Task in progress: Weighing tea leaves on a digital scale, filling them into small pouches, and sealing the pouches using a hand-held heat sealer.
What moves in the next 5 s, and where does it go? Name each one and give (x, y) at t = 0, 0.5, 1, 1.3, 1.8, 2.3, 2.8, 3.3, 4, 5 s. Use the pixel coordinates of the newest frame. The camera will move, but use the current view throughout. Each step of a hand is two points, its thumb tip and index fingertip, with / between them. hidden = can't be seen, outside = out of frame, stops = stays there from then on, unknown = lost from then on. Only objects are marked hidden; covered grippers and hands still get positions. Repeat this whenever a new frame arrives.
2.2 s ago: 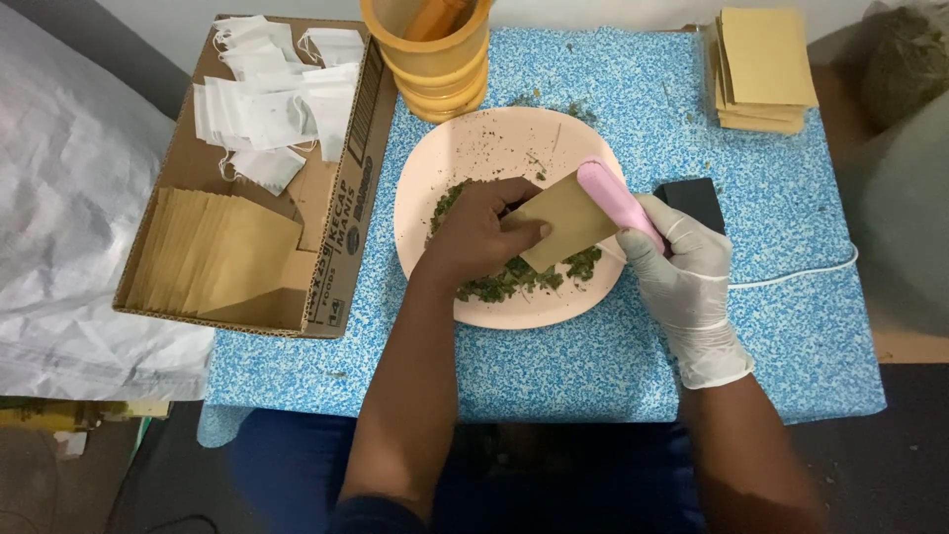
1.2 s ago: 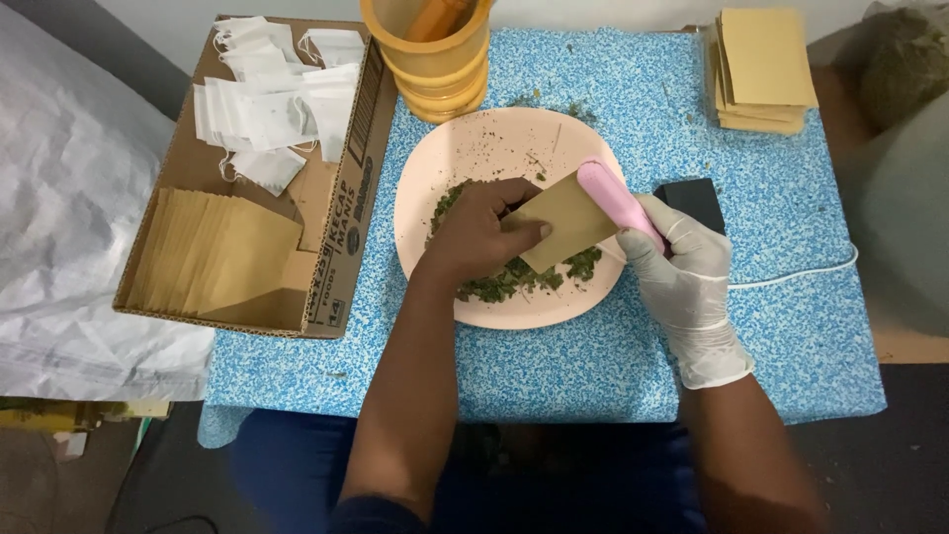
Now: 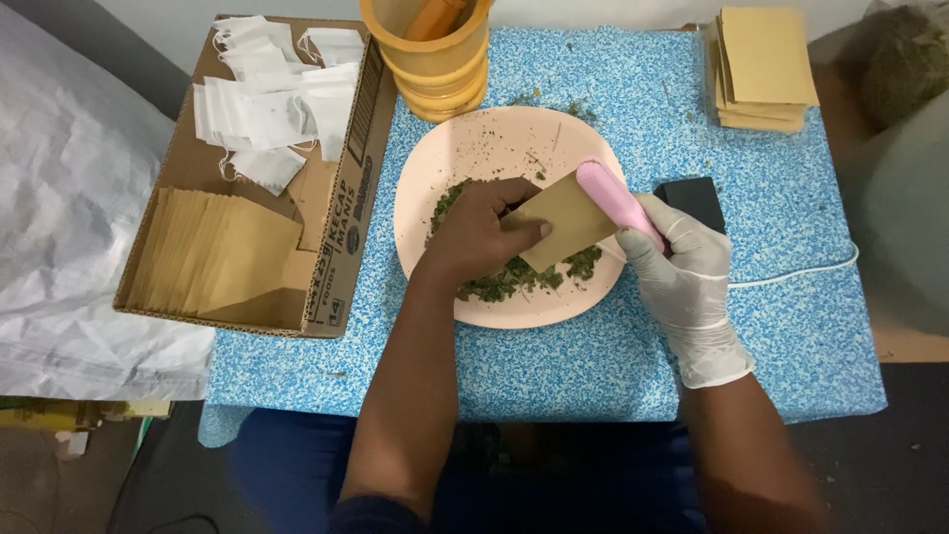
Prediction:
brown paper pouch: (564, 220) (562, 218) (563, 218) (563, 218) (563, 219) (562, 220) (561, 219) (560, 218) (556, 201) (518, 152)
pink hand-held heat sealer: (636, 223) (635, 221) (635, 221) (636, 221) (637, 222) (635, 223) (635, 224) (635, 224) (775, 167) (768, 222)
left hand: (541, 221)/(552, 201) (541, 221)/(552, 202) (543, 218)/(552, 198) (542, 217)/(551, 198) (540, 216)/(551, 201) (542, 214)/(557, 202) (544, 214)/(557, 206) (546, 215)/(556, 205) (540, 206)/(534, 201) (515, 162)/(507, 135)
right hand: (615, 226)/(629, 199) (617, 231)/(630, 204) (615, 232)/(631, 201) (615, 228)/(631, 197) (616, 231)/(631, 203) (615, 227)/(630, 203) (614, 234)/(630, 208) (611, 228)/(624, 203) (758, 177)/(782, 146) (568, 193)/(591, 150)

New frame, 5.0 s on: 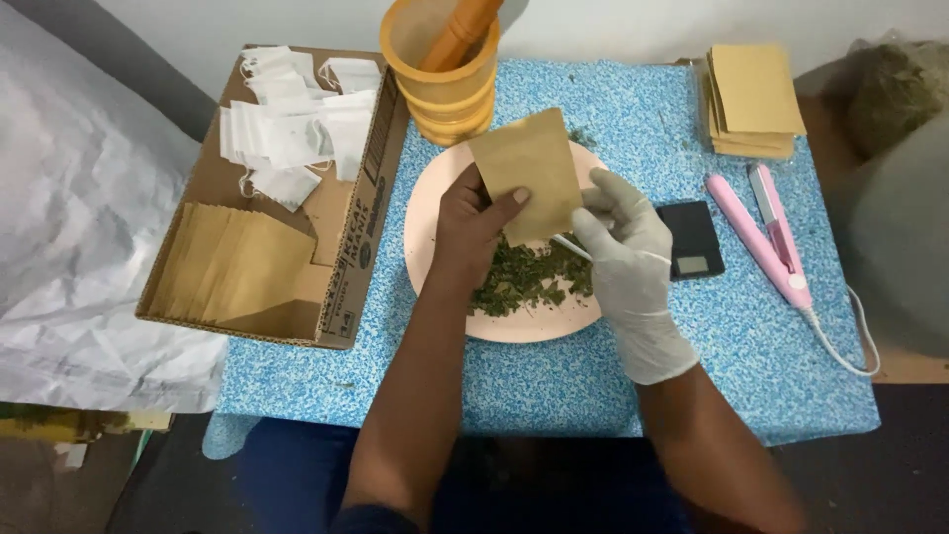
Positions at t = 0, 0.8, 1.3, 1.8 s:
brown paper pouch: (526, 175) (475, 217) (268, 227) (245, 261)
left hand: (524, 184)/(516, 159) (424, 202)/(441, 158) (204, 253)/(186, 222) (182, 306)/(183, 316)
right hand: (573, 214)/(594, 174) (526, 182)/(514, 159) (333, 170)/(298, 144) (281, 189)/(293, 196)

